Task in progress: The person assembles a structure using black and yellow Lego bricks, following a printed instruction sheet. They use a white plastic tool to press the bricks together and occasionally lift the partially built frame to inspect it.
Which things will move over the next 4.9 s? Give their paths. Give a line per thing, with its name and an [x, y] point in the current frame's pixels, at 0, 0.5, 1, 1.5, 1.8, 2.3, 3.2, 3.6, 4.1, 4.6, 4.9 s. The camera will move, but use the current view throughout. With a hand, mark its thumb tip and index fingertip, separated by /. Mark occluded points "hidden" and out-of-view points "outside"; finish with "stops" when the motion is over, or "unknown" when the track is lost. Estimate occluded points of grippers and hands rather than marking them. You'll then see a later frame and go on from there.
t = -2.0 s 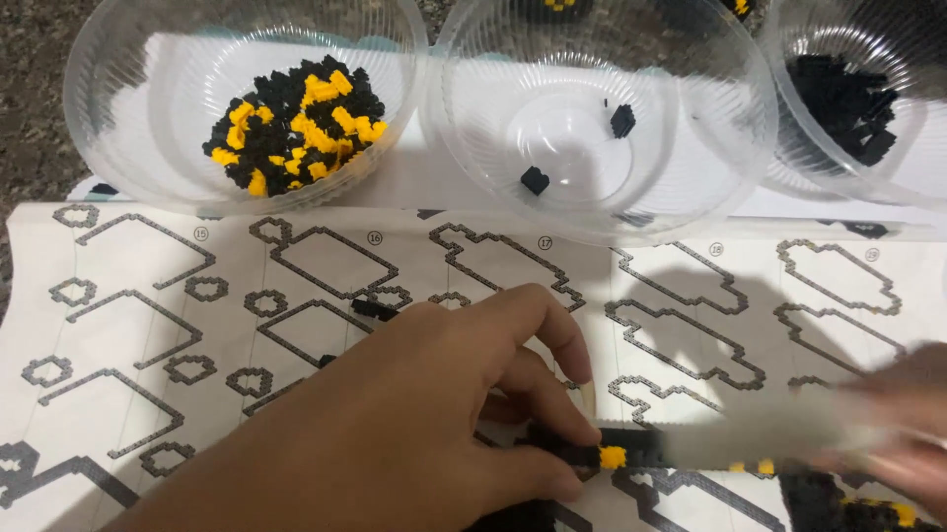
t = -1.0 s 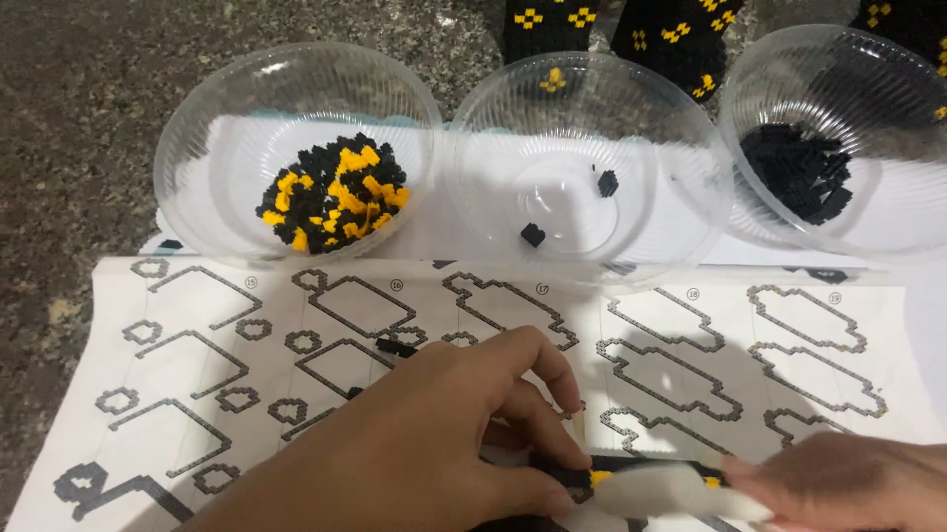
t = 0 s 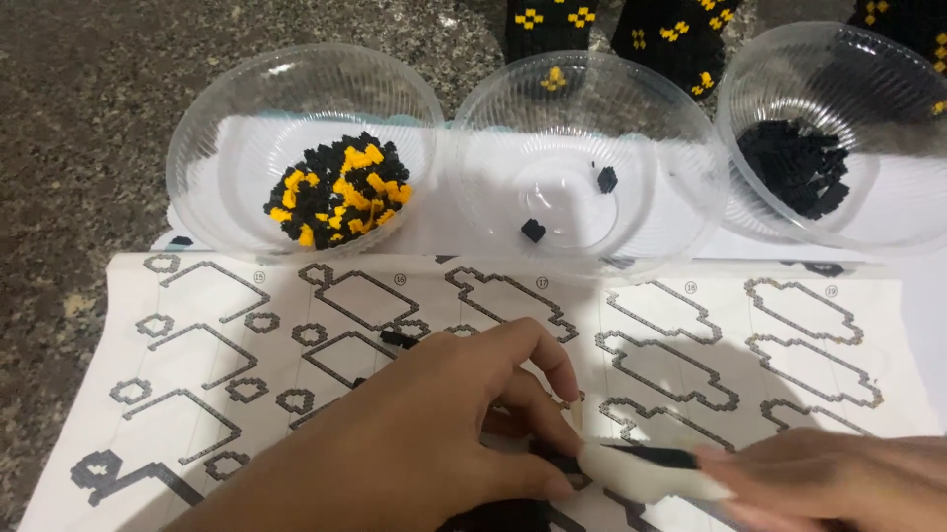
white plastic hammer tool: [654, 477] [885, 228] [853, 232] [854, 207] [905, 188] outside [905, 185] [893, 212] [824, 228] [916, 345] outside
partly built black and yellow brick frame: [644, 495] [685, 504] [699, 502] outside outside outside outside outside outside [676, 502] [676, 503]
left hand: [564, 497]/[568, 421] [596, 501]/[594, 438] [563, 468]/[586, 460] [598, 450]/[598, 424] [492, 337]/[465, 356] [309, 449]/[365, 387] [297, 130]/[310, 135] [405, 132]/[471, 102] [569, 411]/[599, 388] [614, 481]/[627, 462] [607, 458]/[636, 423]
right hand: [686, 447]/[782, 494] outside/[886, 335] outside/[881, 260] [940, 287]/[897, 257] outside/[909, 259] outside/[929, 269] outside/[909, 275] outside/[897, 303] [901, 282]/[845, 303] outside/[938, 352] outside

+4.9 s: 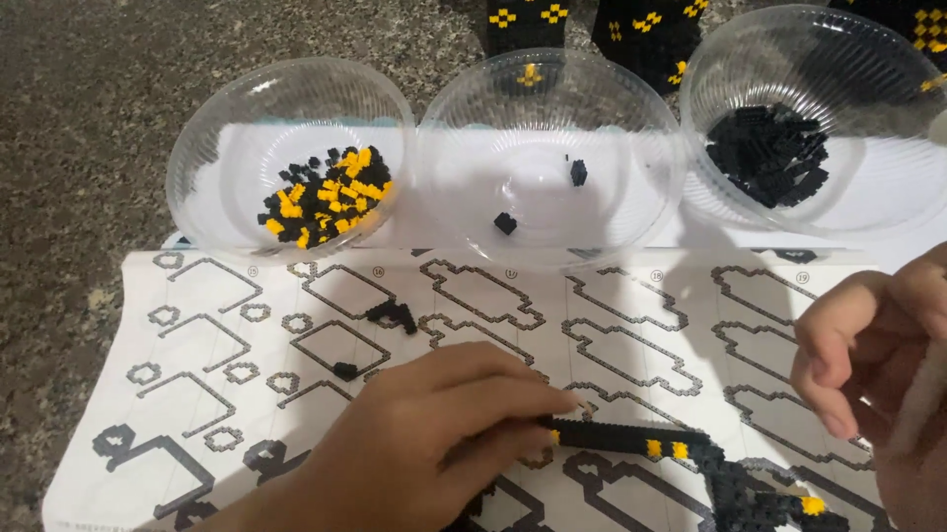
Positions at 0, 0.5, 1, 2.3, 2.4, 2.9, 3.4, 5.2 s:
white plastic hammer tool: [920, 402] [918, 426] hidden [702, 440] [697, 442] [668, 398] [655, 424] [657, 441]
partly built black and yellow brick frame: [636, 485] [643, 484] [645, 482] [643, 457] [643, 459] [644, 455] [641, 468] [636, 474]
left hand: [546, 435]/[571, 402] [547, 431]/[565, 417] [556, 434]/[564, 411] [539, 426]/[564, 392] [526, 411]/[550, 400] [523, 413]/[553, 395] [552, 406]/[566, 393] [537, 487]/[519, 437]
right hand: [939, 299]/[918, 339] [892, 370]/[886, 393] [870, 412]/[857, 427] [737, 464]/[778, 500] [737, 461]/[751, 485] [720, 433]/[687, 439] [671, 448]/[668, 450] [681, 490]/[645, 477]

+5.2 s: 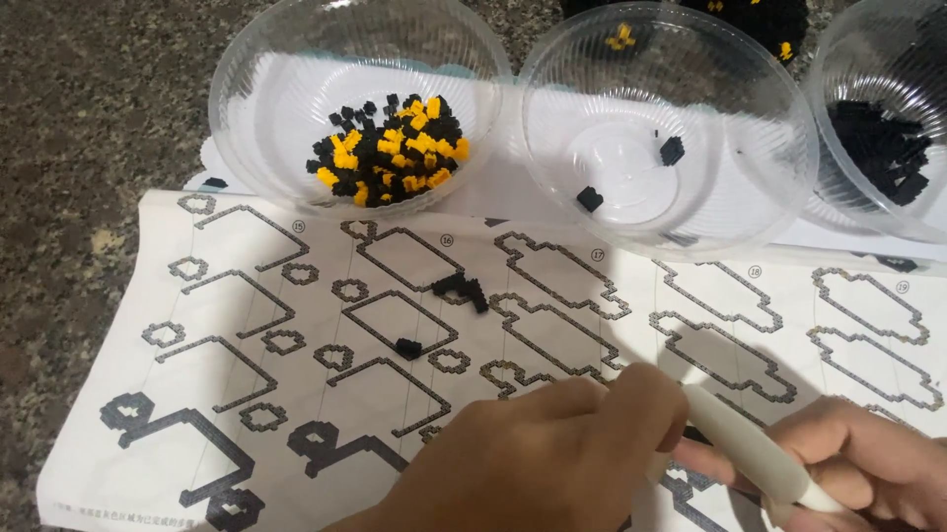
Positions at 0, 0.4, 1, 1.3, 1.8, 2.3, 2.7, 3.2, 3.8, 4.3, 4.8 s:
white plastic hammer tool: [755, 451] [756, 444] [750, 443] [744, 443] [741, 439] [738, 438] [738, 436] [743, 442] [734, 442] [739, 427] [748, 435]
partly built black and yellow brick frame: [707, 480] [710, 484] [715, 488] [730, 498] [717, 487] [720, 488] [717, 488] [726, 490] [716, 487] [723, 487] [729, 489]
left hand: [702, 510]/[657, 445] [651, 471]/[675, 445] [688, 511]/[698, 455] [662, 438]/[653, 495] [655, 478]/[671, 453] outside/[708, 411] [679, 459]/[702, 443] [854, 501]/[714, 441] [755, 441]/[703, 447] [690, 443]/[706, 405] [767, 449]/[705, 451]
right hand: [785, 506]/[739, 489] [765, 501]/[757, 512] [766, 498]/[753, 505] [761, 505]/[725, 485] [769, 509]/[756, 507] [766, 509]/[757, 512] [771, 504]/[753, 503] [769, 518]/[757, 506] [750, 518]/[756, 517] [764, 497]/[764, 513] [773, 499]/[752, 503]

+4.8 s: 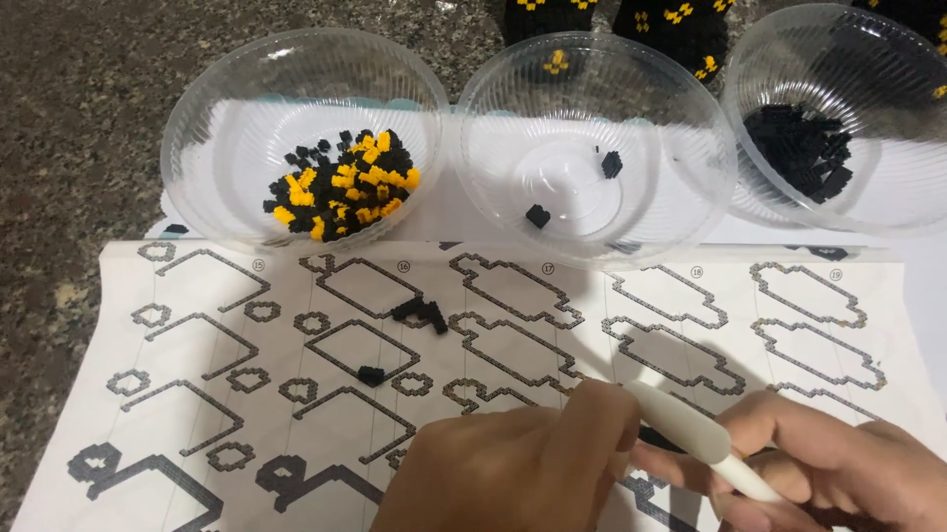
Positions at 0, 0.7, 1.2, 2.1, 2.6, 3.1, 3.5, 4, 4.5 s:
white plastic hammer tool: [692, 430] [697, 426] [697, 427] [695, 430] [688, 427] [687, 431] [695, 411] [685, 409] [673, 418]
partly built black and yellow brick frame: [666, 485] [675, 485] [675, 485] [674, 485] [672, 486] [687, 507] [664, 499] [636, 491] [643, 502]
left hand: [673, 444]/[629, 450] [701, 463]/[643, 464] [698, 458]/[646, 464] [679, 450]/[641, 477] [653, 475]/[634, 447] outside/[675, 462] [579, 478]/[576, 410] [545, 462]/[558, 386] [545, 465]/[559, 389]
right hand: [717, 490]/[701, 495] [723, 488]/[713, 504] [713, 496]/[708, 502] [702, 487]/[671, 487] [709, 496]/[701, 501] [710, 497]/[694, 500] [764, 459]/[713, 415] [763, 453]/[711, 404] [762, 450]/[728, 403]

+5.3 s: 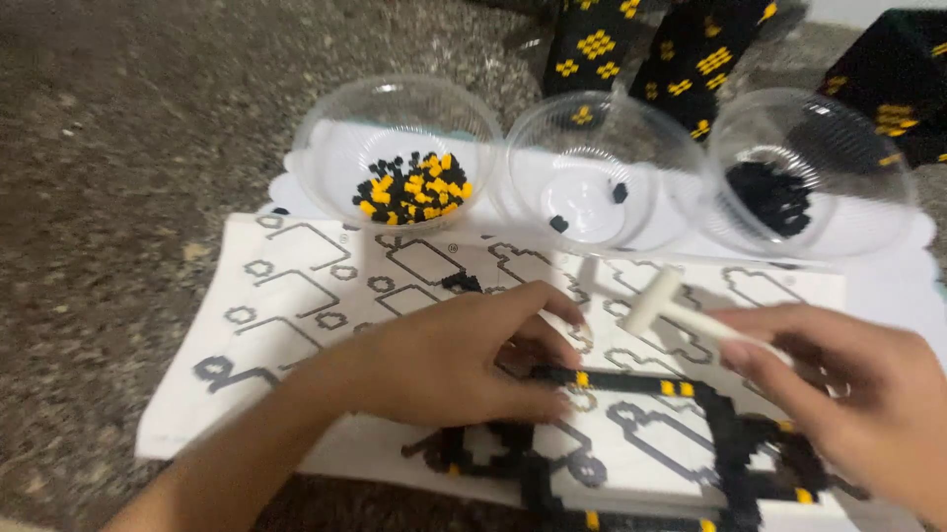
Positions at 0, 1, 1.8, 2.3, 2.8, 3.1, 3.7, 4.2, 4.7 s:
white plastic hammer tool: [669, 307] [724, 283] [709, 267] [674, 358] [652, 376] [636, 380] [618, 382] [619, 410] [600, 397]
partly built black and yellow brick frame: [629, 448] [735, 492] [713, 467] [687, 451] [684, 453] [684, 457] [678, 455] [680, 466] [680, 466]
left hand: [555, 415]/[576, 333] outside/[622, 356] [625, 424]/[643, 332] [597, 385]/[607, 338] [595, 388]/[605, 336] [585, 384]/[598, 344] [566, 360]/[593, 332] [563, 335]/[583, 325] [561, 335]/[583, 330]
right hand: [730, 351]/[709, 334] [788, 307]/[754, 338] [762, 301]/[741, 327] [729, 386]/[718, 401] [712, 395]/[721, 418] [703, 397]/[708, 418] [680, 402]/[663, 408] [682, 415]/[664, 417] [671, 417]/[639, 403]

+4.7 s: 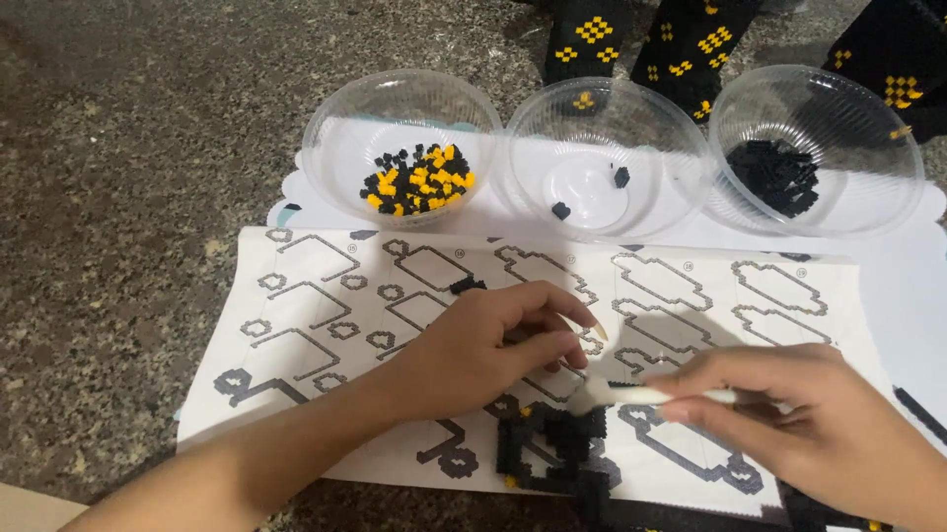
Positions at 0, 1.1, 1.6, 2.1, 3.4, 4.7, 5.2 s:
white plastic hammer tool: [610, 395] [833, 188] [798, 197] [809, 189] [846, 181] [864, 172] [831, 182]
partly built black and yellow brick frame: [688, 461] [698, 449] [706, 450] [704, 468] [707, 479] [699, 477] [699, 477]
black brick strip: [468, 284] [468, 284] [468, 284] [468, 284] [468, 284] [480, 294] [525, 271]
left hand: [569, 338]/[591, 331] [619, 428]/[653, 355] [652, 423]/[661, 395] [640, 424]/[650, 368] [667, 402]/[671, 372] [473, 292]/[495, 262] [516, 287]/[544, 257]
right hand: [679, 413]/[648, 400] [824, 252]/[796, 265] [795, 258]/[777, 272] [804, 246]/[789, 268] [829, 245]/[818, 269] [839, 235]/[835, 276] [818, 249]/[794, 270]

